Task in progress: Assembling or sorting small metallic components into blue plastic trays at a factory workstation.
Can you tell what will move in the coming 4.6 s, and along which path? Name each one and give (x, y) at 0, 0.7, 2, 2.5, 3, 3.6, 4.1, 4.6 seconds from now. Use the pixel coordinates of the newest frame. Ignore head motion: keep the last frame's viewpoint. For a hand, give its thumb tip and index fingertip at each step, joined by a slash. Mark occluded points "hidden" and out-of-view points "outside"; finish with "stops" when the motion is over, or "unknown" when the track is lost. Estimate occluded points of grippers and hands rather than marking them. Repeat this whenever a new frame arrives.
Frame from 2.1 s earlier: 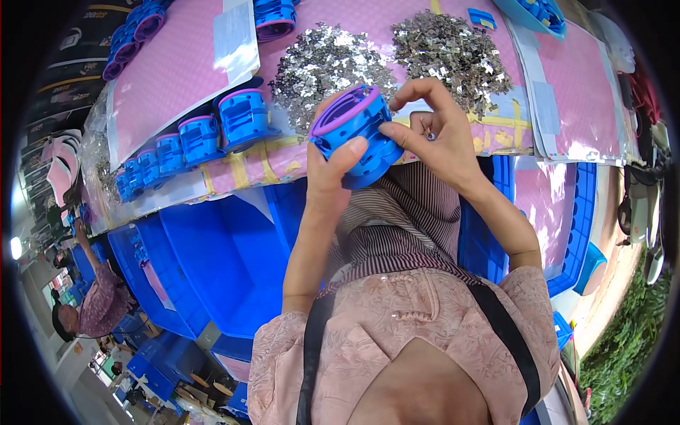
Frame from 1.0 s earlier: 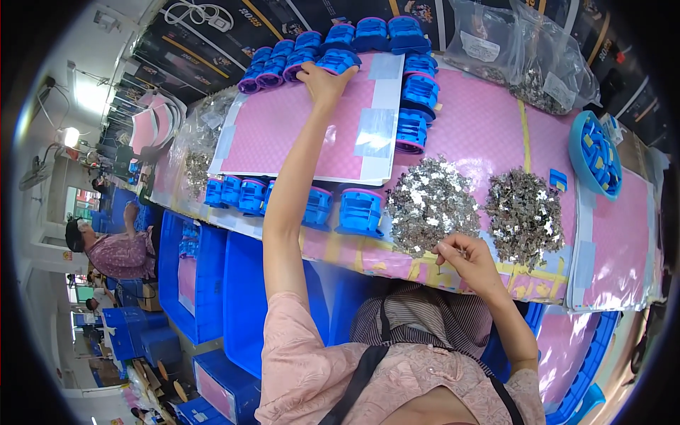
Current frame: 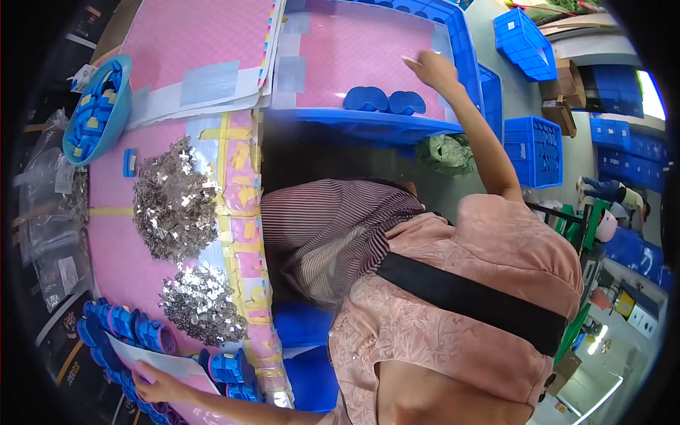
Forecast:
blue plastic housing with pink rim: (407, 103) (406, 68) (219, 295) (230, 295) (219, 320) (215, 323) (232, 328) (236, 320)
thin metal pick tool: hidden (410, 73) (220, 258) hidden hidden hidden hidden (233, 277)
small blue cover with tape: hidden hidden (210, 280) (76, 167) hidden hidden hidden hidden
left hand: (137, 361)/(135, 374) (244, 254)/(239, 247) (209, 311)/(214, 264) (210, 315)/(211, 283) (198, 332)/(206, 298) (205, 340)/(202, 322) (216, 343)/(213, 302) (212, 330)/(228, 284)
right hand: (398, 63)/(412, 62) (409, 80)/(415, 60) (203, 284)/(191, 270) (89, 189)/(100, 162) (233, 303)/(247, 281) (211, 281)/(209, 282) (266, 329)/(194, 315) (267, 321)/(208, 288)

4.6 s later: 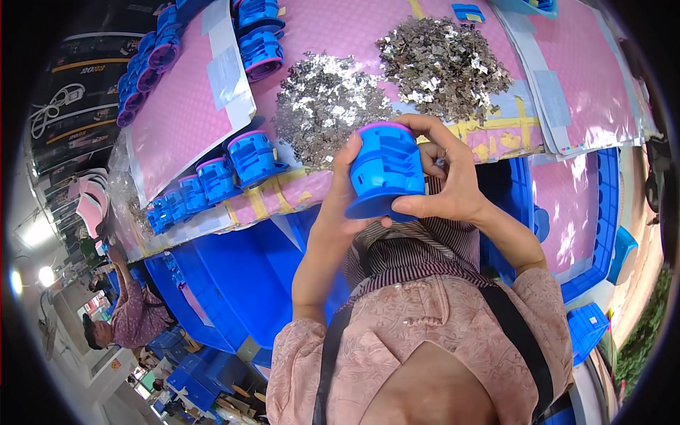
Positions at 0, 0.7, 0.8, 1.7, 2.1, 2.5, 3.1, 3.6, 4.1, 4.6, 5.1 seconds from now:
blue plastic housing with pink rim: (386, 171) (350, 172) (345, 170) (332, 153) (313, 154) (304, 146) (314, 152) (319, 154) (324, 155) stops
thin metal pick tool: (439, 161) (385, 84) (385, 83) (400, 140) (355, 75) (362, 87) (361, 85) (370, 82) (376, 87) (398, 79) (385, 103)
left hand: (338, 133)/(397, 144) (296, 172)/(369, 137) (300, 168)/(366, 133) (353, 160)/(324, 117) (323, 156)/(311, 125) (308, 146)/(309, 116) (310, 150)/(318, 122) (312, 155)/(323, 120) (311, 156)/(330, 120) (326, 153)/(316, 124) (331, 154)/(314, 124)
right hand: (397, 209)/(398, 124) (389, 86)/(392, 72) (390, 82)/(392, 72) (368, 139)/(363, 128) (344, 95)/(347, 90) (337, 96)/(335, 90) (340, 110)/(339, 103) (344, 104)/(342, 99) (346, 105)/(348, 99) (352, 106)/(348, 99) (345, 125)/(346, 117)

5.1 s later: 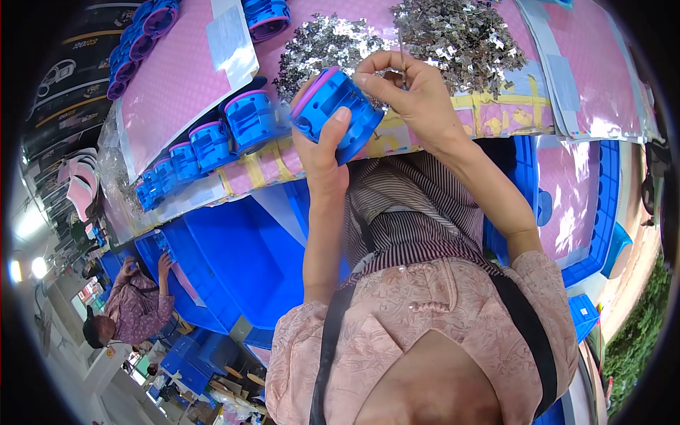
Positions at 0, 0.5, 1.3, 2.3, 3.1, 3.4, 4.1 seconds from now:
blue plastic housing with pink rim: (337, 114) (337, 116) (355, 121) outside stops
blue plastic housing with pink rim: (544, 207) (544, 207) (544, 207) (544, 207) (499, 159) (459, 141) (436, 98)
thin metal pick tool: (404, 64) hidden hidden hidden (524, 208) (527, 133) (488, 115)
small blue cover with tape: hidden hidden hidden hidden (525, 144) (480, 122) (448, 87)
left hand: (344, 112)/(323, 84) (365, 118)/(310, 86) (357, 165)/(317, 69) outside (504, 147)/(508, 152) (467, 133)/(482, 128) (402, 78)/(432, 80)
right hand: (360, 83)/(360, 75) (361, 93)/(363, 81) (363, 99)/(360, 87) (583, 162)/(584, 168) (515, 197)/(544, 181) (514, 139)/(509, 106) (465, 88)/(469, 66)

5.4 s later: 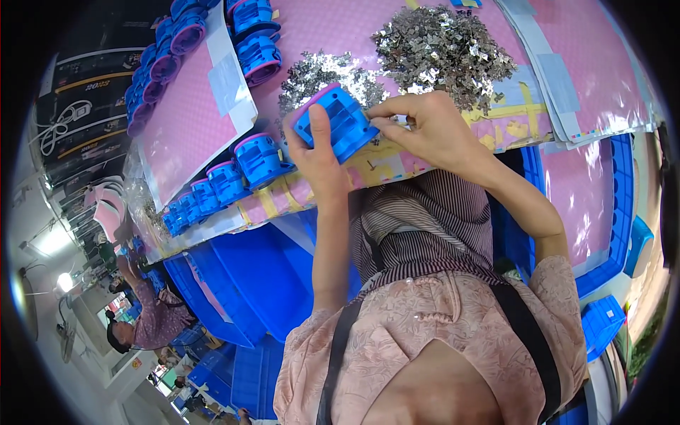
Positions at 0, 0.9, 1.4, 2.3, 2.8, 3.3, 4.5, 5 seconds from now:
blue plastic housing with pink rim: (336, 124) (330, 132) (345, 137) (334, 158) (318, 146) (312, 142) (319, 144) (324, 150)
thin metal pick tool: hidden hidden hidden (333, 53) (347, 57) hidden (371, 83) (389, 92)
left hand: (311, 109)/(311, 105) (316, 115)/(307, 116) (291, 135)/(316, 115) (292, 160)/(347, 119) (294, 144)/(327, 115) (291, 139)/(320, 111) (312, 139)/(317, 114) (337, 141)/(314, 123)
right hand: (381, 123)/(377, 113) (374, 127)/(368, 114) (372, 157)/(367, 78) (349, 53)/(350, 48) (351, 62)/(354, 54) (341, 70)/(341, 63) (333, 117)/(336, 110) (339, 126)/(340, 115)

